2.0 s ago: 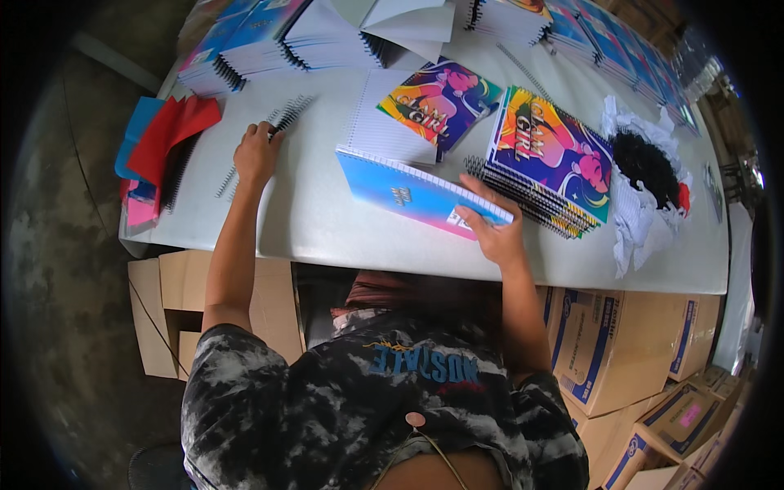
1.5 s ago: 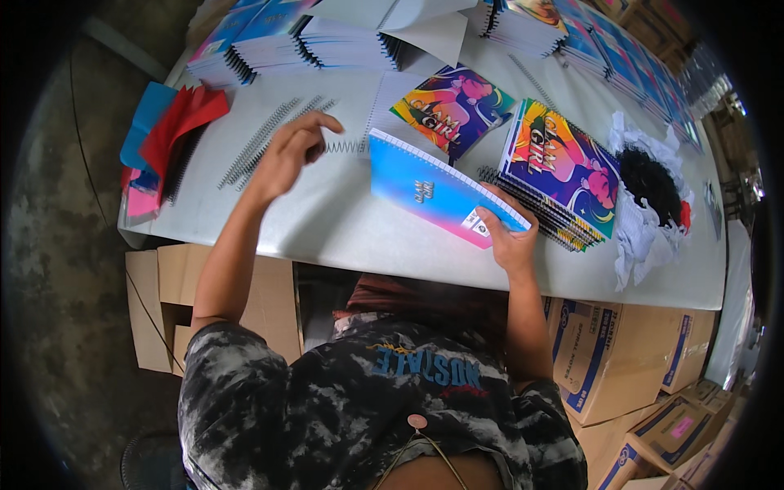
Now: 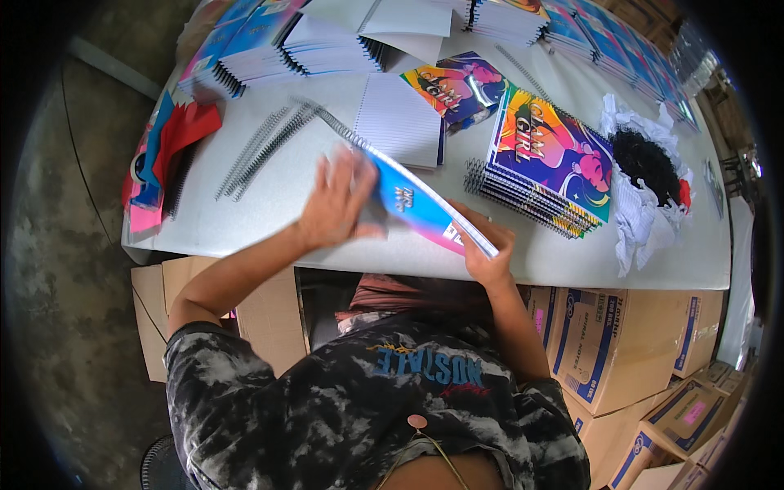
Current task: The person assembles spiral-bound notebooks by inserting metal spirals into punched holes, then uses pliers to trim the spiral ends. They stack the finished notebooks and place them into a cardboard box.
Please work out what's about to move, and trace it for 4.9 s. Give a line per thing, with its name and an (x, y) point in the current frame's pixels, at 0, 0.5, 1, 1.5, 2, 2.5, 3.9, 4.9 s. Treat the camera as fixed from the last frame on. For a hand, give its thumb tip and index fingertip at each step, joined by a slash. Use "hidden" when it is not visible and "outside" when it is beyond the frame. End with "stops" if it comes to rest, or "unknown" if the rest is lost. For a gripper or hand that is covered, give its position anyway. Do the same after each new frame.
Glam Girl notebook: (419, 203) (400, 233) (417, 222) (404, 213) (413, 215) (396, 179) (562, 154) (552, 156)
black metal spiral: (333, 122) (332, 194) (344, 162) (347, 153) (364, 157) (384, 161) (541, 186) (532, 193)
left hand: (383, 233)/(375, 170) (362, 245)/(332, 184) (401, 271)/(401, 212) (415, 276)/(418, 202) (431, 276)/(443, 210) (434, 287)/(404, 210) (505, 143)/(498, 141) (466, 114)/(463, 90)
right hand: (458, 225)/(452, 205) (433, 258)/(425, 228) (434, 237)/(437, 208) (427, 239)/(424, 208) (418, 244)/(418, 205) (397, 233)/(418, 181) (598, 212)/(615, 209) (608, 229)/(614, 206)

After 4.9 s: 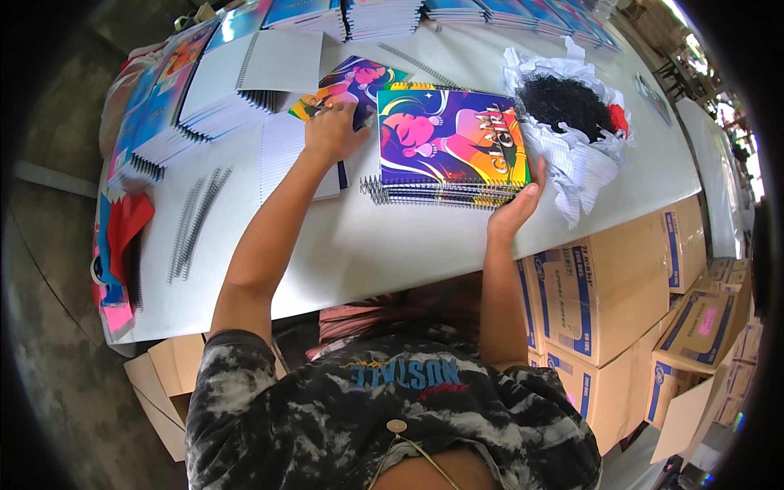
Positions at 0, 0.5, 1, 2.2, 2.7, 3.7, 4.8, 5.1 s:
Glam Girl notebook: (289, 157) (289, 157) (302, 166) (277, 238) (310, 236) (294, 229) (289, 244) (295, 259)
Glam Girl cover sheet: (347, 94) (322, 108) (298, 149) hidden hidden hidden hidden hidden
black metal spiral: hidden hidden hidden hidden hidden (217, 207) (231, 208) (223, 229)
left hand: (361, 127)/(352, 105) (308, 136)/(310, 134) (333, 154)/(310, 148) (224, 247)/(210, 213) (284, 249)/(279, 230) (216, 207)/(229, 216) (307, 286)/(280, 239) (312, 289)/(271, 236)
right hand: (537, 186)/(540, 159) (531, 180)/(537, 159) (533, 183)/(541, 165) (340, 236)/(328, 217) (348, 243)/(346, 219) (358, 214)/(350, 189) (356, 231)/(336, 214) (347, 259)/(330, 240)

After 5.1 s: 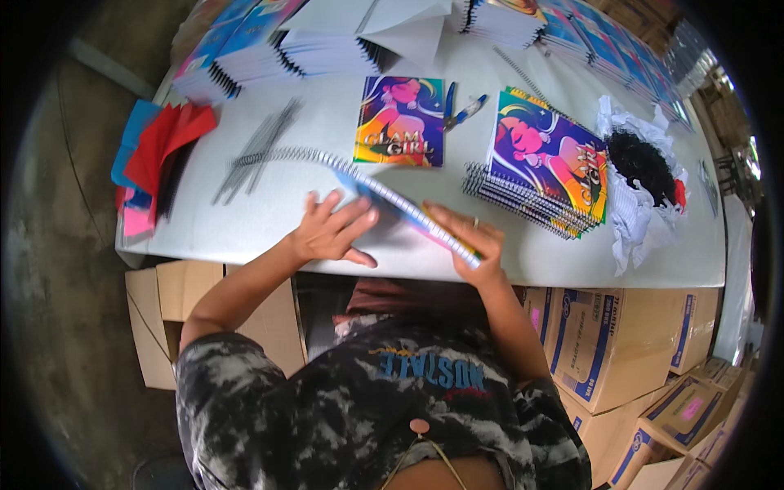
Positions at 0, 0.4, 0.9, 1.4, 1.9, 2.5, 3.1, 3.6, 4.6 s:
Glam Girl notebook: (404, 211) (405, 223) (411, 215) (401, 209) (412, 215) (347, 227) (394, 195) (402, 197) (354, 197)
black metal spiral: (312, 157) (319, 169) (375, 184) (336, 155) (368, 180) (297, 213) (354, 144) (369, 161) (327, 199)
left hand: (371, 252)/(354, 183) (372, 242)/(335, 181) (408, 296)/(421, 244) (431, 266)/(424, 192) (446, 266)/(451, 191) (399, 130)/(374, 78) (453, 155)/(433, 151) (449, 220)/(428, 126) (407, 60)/(401, 0)
right hand: (431, 232)/(427, 207) (436, 234)/(421, 214) (441, 237)/(438, 209) (420, 232)/(420, 203) (418, 246)/(413, 213) (350, 247)/(350, 236) (446, 189)/(422, 187) (421, 212)/(414, 182) (372, 235)/(362, 204)

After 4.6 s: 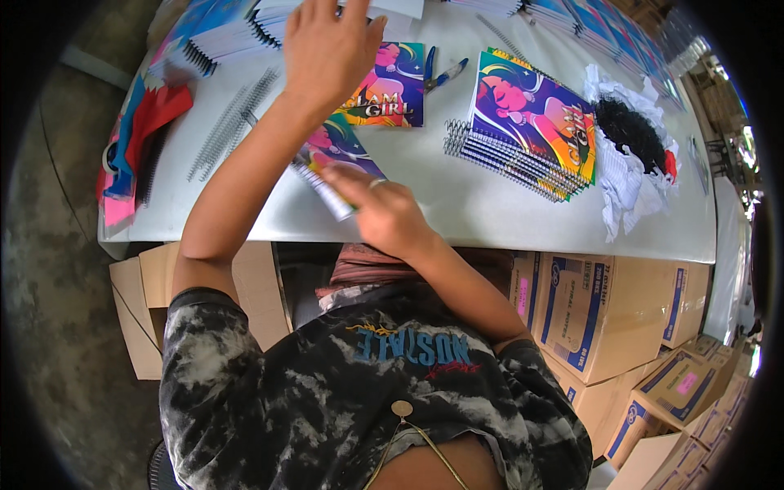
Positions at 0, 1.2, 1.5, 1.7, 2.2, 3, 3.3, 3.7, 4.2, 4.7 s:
Glam Girl notebook: (328, 162) (381, 165) (344, 152) (329, 148) (348, 229) (371, 222) (398, 225) (478, 232) (534, 111) (537, 108)
black metal spiral: (300, 165) (335, 141) (344, 135) (332, 131) (370, 167) (400, 197) (440, 202) (540, 233) (560, 78) (555, 77)
left hand: (380, 22)/outside (444, 141)/(409, 44) (396, 254)/(393, 167) (398, 260)/(384, 173) (279, 168)/(293, 157) (332, 186)/(334, 174) (374, 189)/(372, 173) (473, 206)/(480, 194) (486, 102)/(471, 95) (461, 74)/(450, 91)
right hand: (348, 201)/(336, 168) (407, 184)/(397, 147) (406, 187)/(390, 150) (382, 195)/(370, 151) (329, 172)/(324, 147) (355, 193)/(360, 176) (392, 196)/(401, 181) (499, 221)/(518, 191) (594, 160)/(601, 148) (590, 162)/(590, 153)

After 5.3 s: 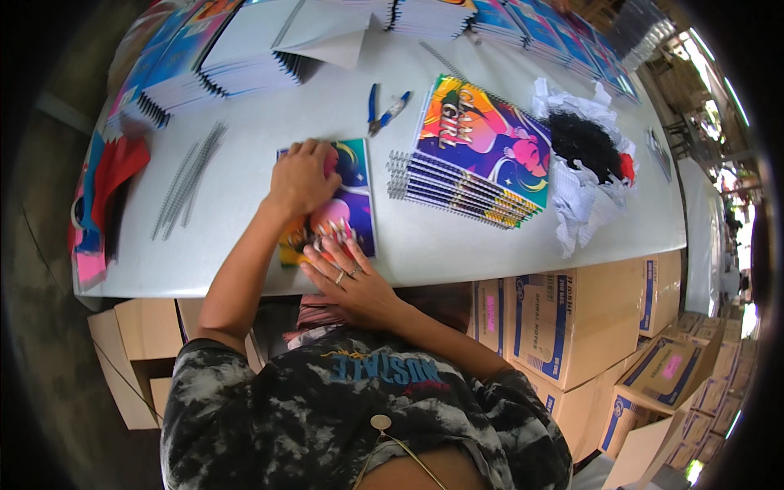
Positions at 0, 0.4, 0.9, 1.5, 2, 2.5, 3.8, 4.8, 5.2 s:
Glam Girl notebook: (326, 202) (383, 221) (385, 213) (382, 209) (377, 203) (377, 211) (395, 222) (365, 251) (363, 261)
black metal spiral: (441, 59) (441, 59) (441, 59) (452, 91) (366, 104) (254, 182) (289, 184) (261, 186) (280, 213)
left hand: (330, 175)/(327, 143) (280, 233)/(310, 177) (316, 167)/(330, 157) (435, 98)/(450, 71) (355, 111)/(353, 100) (239, 134)/(258, 122) (300, 195)/(296, 175) (335, 290)/(329, 230) (340, 287)/(307, 228)
right hand: (326, 298)/(309, 266) (427, 249)/(422, 233) (426, 233)/(423, 216) (421, 223)/(418, 210) (417, 213)/(416, 208) (423, 236)/(422, 218) (435, 245)/(434, 230) (398, 278)/(397, 255) (385, 276)/(383, 254)

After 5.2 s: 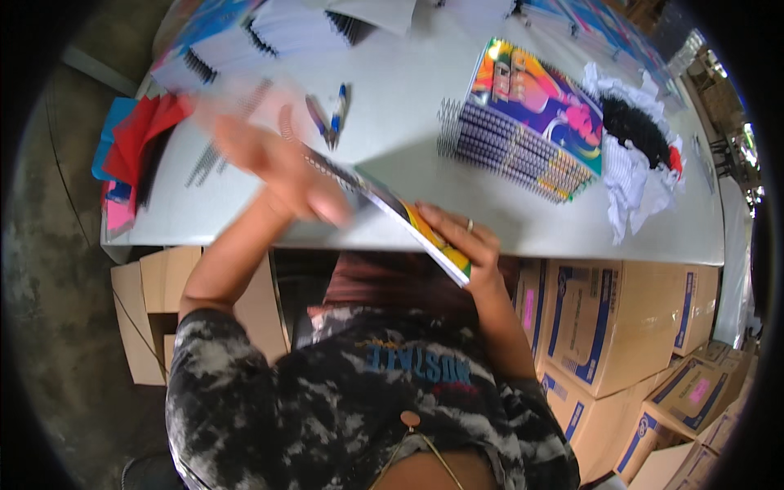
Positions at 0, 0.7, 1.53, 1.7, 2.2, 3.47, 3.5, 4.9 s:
Glam Girl notebook: (404, 220) (405, 234) (382, 159) (388, 189) (383, 211) (527, 110) (527, 110) (469, 123)
black metal spiral: (321, 162) (319, 158) (371, 148) (415, 137) (438, 178) (507, 144) (507, 144) (442, 166)
stack of spiral notebooks: (526, 124) (526, 124) (526, 124) (526, 124) (526, 124) (526, 124) (526, 124) (463, 140)
left hand: (377, 250)/(349, 174) (419, 272)/(415, 180) (426, 316)/(403, 226) (315, 257)/(310, 197) (380, 157)/(387, 143) (423, 62)/(436, 79) (423, 59)/(438, 81) (380, 101)/(398, 104)
right hand: (427, 238)/(427, 210) (412, 242)/(413, 211) (400, 240)/(411, 193) (346, 297)/(346, 194) (392, 170)/(413, 154) (608, 167)/(590, 159) (611, 164)/(584, 157) (609, 209)/(618, 202)

